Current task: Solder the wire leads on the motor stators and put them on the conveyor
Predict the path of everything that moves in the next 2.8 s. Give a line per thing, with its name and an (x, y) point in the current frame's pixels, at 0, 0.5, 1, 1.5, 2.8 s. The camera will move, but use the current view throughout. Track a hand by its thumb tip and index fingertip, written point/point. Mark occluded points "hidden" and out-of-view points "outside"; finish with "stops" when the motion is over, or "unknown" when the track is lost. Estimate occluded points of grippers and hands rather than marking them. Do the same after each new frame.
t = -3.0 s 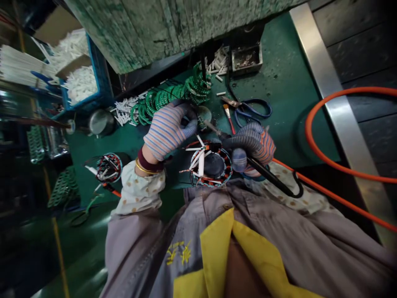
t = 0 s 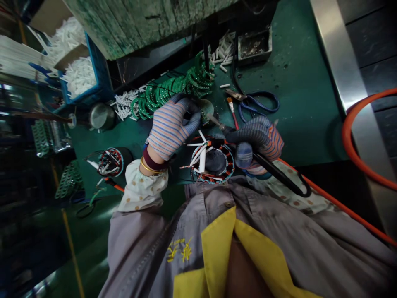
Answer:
black soldering iron: (234, 137) (250, 93) (263, 56) (252, 50) (252, 50)
blue-handled scissors: (252, 102) (252, 102) (252, 102) (242, 126) (237, 128)
left hand: (195, 116)/(193, 116) (194, 114)/(193, 116) (195, 112)/(196, 114) (205, 120)/(197, 118) (193, 110)/(198, 109)

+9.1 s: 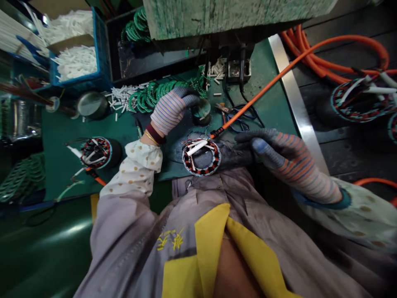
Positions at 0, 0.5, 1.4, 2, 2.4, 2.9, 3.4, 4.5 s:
motor stator with orange cable: (202, 156) (202, 156) (203, 157) (204, 157) (204, 157) (204, 164) stops
curved green circuit board: (202, 101) (200, 100) (199, 110) stops
left hand: (188, 104)/(201, 100) (192, 104)/(199, 93) (205, 157)/(202, 153) (194, 151)/(200, 148) (197, 148)/(204, 144) (206, 146)/(206, 150) (197, 155)/(199, 152) (200, 146)/(201, 145)
right hand: (246, 139)/(233, 142) (228, 130)/(218, 119) (238, 169)/(230, 164) (217, 160)/(216, 155) unknown

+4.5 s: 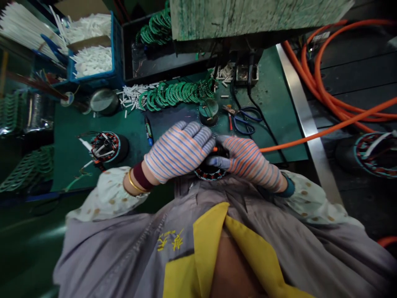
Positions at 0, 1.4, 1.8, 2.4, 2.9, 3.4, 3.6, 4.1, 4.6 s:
motor stator with orange cable: (211, 162) (213, 160) (213, 159) (215, 157) (218, 158) (215, 161) (204, 156) stops
small red-handled brush: (230, 122) (230, 122) (230, 122) (230, 122) (230, 122) (230, 122) (230, 122) (230, 117) (230, 113)
short white insulating sleeve: hidden hidden hidden (215, 116) (220, 121) (230, 134) (208, 127) stops
left hand: (208, 143)/(209, 143) (222, 126)/(215, 125) (204, 91)/(203, 104) (213, 108)/(210, 109) (221, 113)/(214, 113) (241, 137)/(231, 135) (216, 132)/(212, 127) (202, 110)/(202, 107) (204, 107)/(204, 102)
right hand: (200, 160)/(207, 145) (227, 141)/(215, 134) (213, 122)/(220, 134) (217, 120)/(219, 136) (224, 121)/(225, 140) (232, 160)/(219, 143) (222, 145)/(221, 129) (237, 117)/(232, 115) (228, 119)/(224, 107)

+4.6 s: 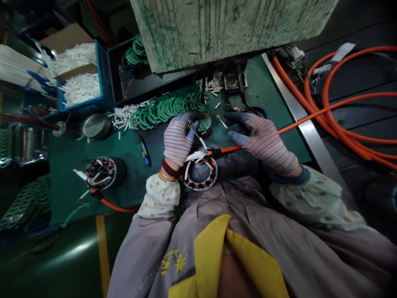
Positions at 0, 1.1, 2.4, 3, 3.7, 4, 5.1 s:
black soldering iron: (241, 80) (253, 78) (217, 123) (222, 124) (234, 152) (235, 151) (222, 132)
small red-handled brush: (224, 124) (227, 116) stops
left hand: (197, 121)/(196, 116) (210, 132)/(204, 137) (208, 124)/(206, 137) (210, 128)/(202, 131) (202, 134)/(197, 134) (204, 133)/(197, 132) (207, 128)/(198, 131)
right hand: (223, 130)/(218, 118) (217, 92)/(218, 89) (210, 140)/(204, 126) (217, 137)/(210, 126) (228, 164)/(220, 156) (225, 166)/(218, 155) (210, 134)/(207, 129)

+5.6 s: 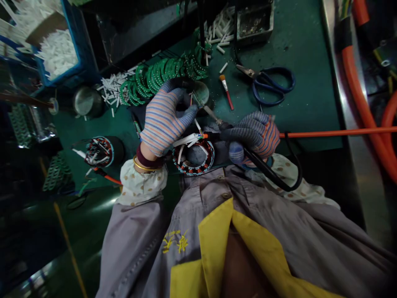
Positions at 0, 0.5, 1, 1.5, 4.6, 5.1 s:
black soldering iron: (231, 132) (237, 124) (217, 105) (219, 104) (217, 106) (229, 127)
left hand: (202, 106)/(187, 111) (202, 105)/(190, 108) (197, 104)/(189, 109) (197, 104)/(191, 107) (196, 100)/(190, 104) (193, 102)/(189, 104)
right hand: (211, 145)/(214, 138) (218, 144)/(211, 132) (203, 107)/(194, 93) (205, 109)/(199, 98) (205, 111)/(202, 100) (209, 130)/(211, 130)

